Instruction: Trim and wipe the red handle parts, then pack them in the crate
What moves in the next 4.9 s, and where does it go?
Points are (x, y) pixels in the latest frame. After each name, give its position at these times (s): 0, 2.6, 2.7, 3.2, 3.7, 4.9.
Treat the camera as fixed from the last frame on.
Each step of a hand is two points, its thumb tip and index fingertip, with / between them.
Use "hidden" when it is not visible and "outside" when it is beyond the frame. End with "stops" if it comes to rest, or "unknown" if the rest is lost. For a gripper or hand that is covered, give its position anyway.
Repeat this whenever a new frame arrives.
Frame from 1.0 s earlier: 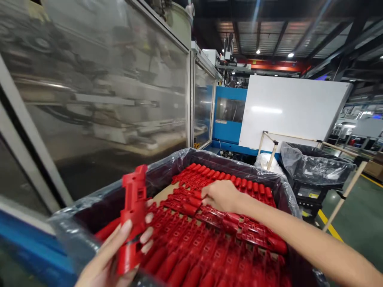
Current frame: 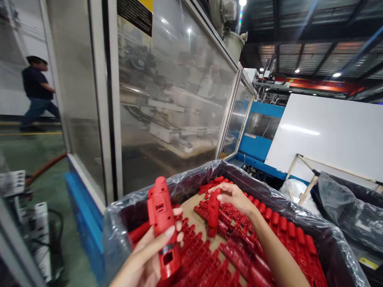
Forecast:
red plastic handle part: (164, 227) (177, 232) (177, 233) (176, 235) (169, 235) hidden
red plastic handle part: (214, 212) (217, 224) (215, 228) (204, 231) (189, 226) hidden
left hand: (183, 231)/(178, 211) (197, 233)/(191, 221) (200, 234)/(195, 221) (198, 236)/(194, 228) (192, 234)/(188, 228) unknown
right hand: (217, 197)/(213, 194) (226, 189)/(214, 188) (224, 189)/(213, 187) (210, 191)/(199, 190) (204, 178)/(199, 181) (220, 197)/(218, 197)

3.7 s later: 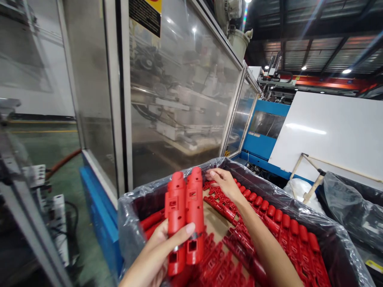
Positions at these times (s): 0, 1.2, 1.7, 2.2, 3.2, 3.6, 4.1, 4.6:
red plastic handle part: (176, 223) hidden hidden hidden (153, 251) (159, 252) (157, 257) (157, 255)
red plastic handle part: (194, 217) hidden hidden hidden (183, 235) (188, 239) (187, 242) (185, 242)
red plastic handle part: hidden (220, 212) (215, 215) (204, 224) (206, 225) (211, 225) (212, 233) (212, 236)
right hand: (209, 174)/(204, 177) (223, 190)/(221, 191) (221, 192)/(218, 192) (212, 194)/(207, 194) (214, 195)/(210, 195) (219, 196)/(217, 196) (221, 199)/(217, 198) (220, 204)/(217, 203)

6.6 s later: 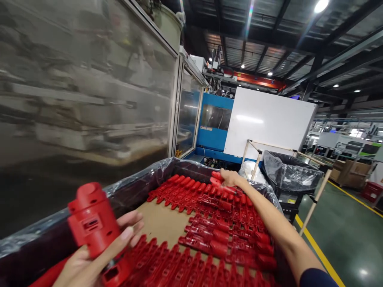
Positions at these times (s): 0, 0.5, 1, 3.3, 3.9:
red plastic handle part: (101, 233) (102, 240) (104, 247) hidden (126, 250)
red plastic handle part: hidden hidden hidden (214, 233) (178, 233)
right hand: (213, 179)/(215, 175) (215, 192)/(215, 187) (183, 244)/(184, 241) (184, 236)/(189, 229) (182, 196)/(176, 199)

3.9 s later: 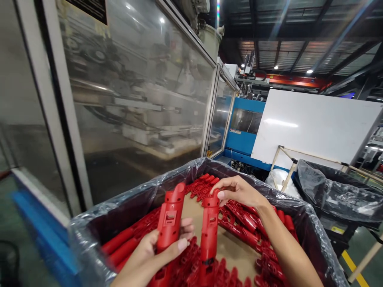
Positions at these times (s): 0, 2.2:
right hand: (215, 196)/(209, 197) (216, 223)/(220, 217)

